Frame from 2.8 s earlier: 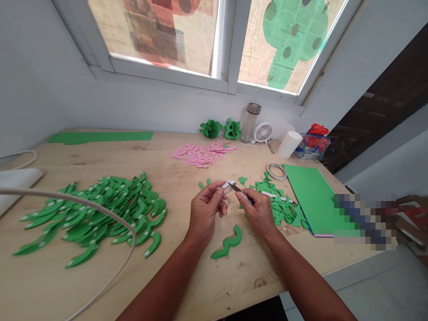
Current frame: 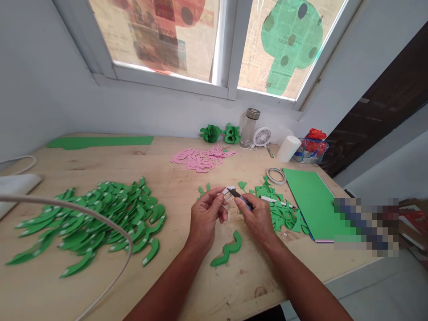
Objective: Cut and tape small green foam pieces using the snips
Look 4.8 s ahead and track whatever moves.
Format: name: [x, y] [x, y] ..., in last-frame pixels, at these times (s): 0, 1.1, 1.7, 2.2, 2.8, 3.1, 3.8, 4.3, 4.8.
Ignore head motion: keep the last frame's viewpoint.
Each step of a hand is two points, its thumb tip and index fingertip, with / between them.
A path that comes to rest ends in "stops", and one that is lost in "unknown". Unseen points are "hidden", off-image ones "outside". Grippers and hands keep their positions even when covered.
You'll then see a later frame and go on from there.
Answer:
blue-handled thread snips: [241, 198] [242, 198] [241, 199] [240, 200] [239, 199] [239, 200] [245, 190] [251, 191] [249, 194]
left hand: [226, 196]/[226, 190] [226, 196]/[226, 190] [225, 194]/[226, 189] [225, 195]/[225, 191] [226, 195]/[225, 190] [225, 195]/[225, 190] [230, 200]/[230, 193] [236, 206]/[239, 198] [234, 205]/[237, 198]
right hand: [237, 200]/[236, 204] [238, 200]/[239, 206] [237, 201]/[239, 209] [236, 202]/[238, 209] [236, 202]/[239, 211] [235, 203]/[237, 210] [245, 195]/[240, 201] [242, 198]/[243, 201] [241, 199]/[244, 204]

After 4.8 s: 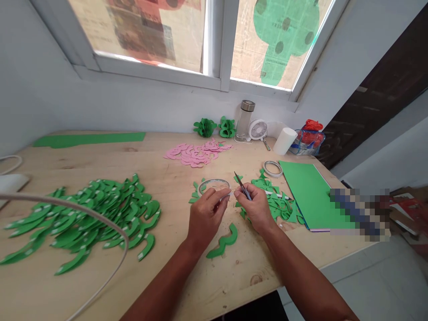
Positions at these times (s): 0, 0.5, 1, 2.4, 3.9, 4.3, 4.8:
blue-handled thread snips: [243, 187] [242, 187] [243, 186] [240, 188] [233, 193] [233, 194] [241, 190]
left hand: [228, 199]/[231, 192] [228, 199]/[230, 191] [228, 198]/[229, 193] [220, 188]/[220, 185] [222, 191]/[223, 188] [223, 192]/[222, 189] [226, 193]/[226, 188]
right hand: [235, 192]/[238, 197] [234, 194]/[238, 197] [234, 193]/[238, 197] [232, 193]/[235, 192] [229, 197]/[231, 202] [230, 197]/[232, 202] [233, 195]/[234, 193]

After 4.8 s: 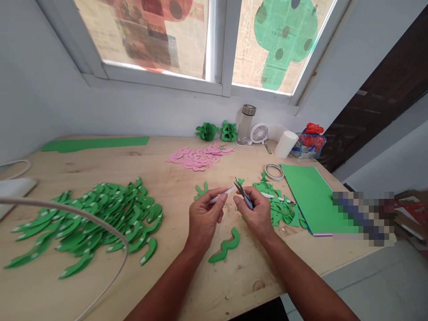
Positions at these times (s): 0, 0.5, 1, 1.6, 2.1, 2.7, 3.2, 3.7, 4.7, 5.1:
right hand: [235, 199]/[236, 197] [240, 197]/[239, 192] [238, 199]/[237, 190] [236, 200]/[238, 188] [237, 200]/[235, 191] [234, 203]/[239, 187] [234, 203]/[240, 185] [233, 205]/[237, 187] stops

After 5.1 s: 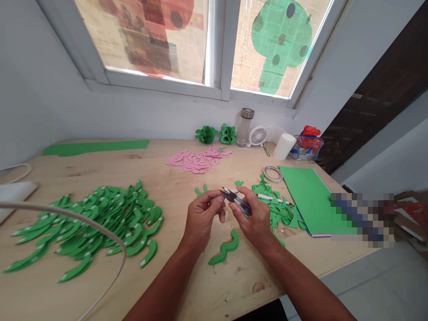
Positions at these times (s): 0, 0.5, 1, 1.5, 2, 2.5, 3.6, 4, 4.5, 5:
left hand: [225, 198]/[226, 197] [225, 198]/[227, 197] [226, 198]/[227, 197] [227, 199]/[230, 195] [231, 202]/[235, 197] [231, 203]/[237, 198] [228, 199]/[229, 196] [222, 197]/[225, 195] [225, 198]/[227, 199] [227, 199]/[230, 200]
right hand: [233, 205]/[236, 191] [233, 205]/[237, 191] [234, 205]/[241, 188] [232, 206]/[241, 186] [239, 204]/[242, 184] [240, 202]/[242, 183] [237, 204]/[243, 184] [236, 203]/[241, 184] [235, 205]/[238, 185] [234, 206]/[237, 186]

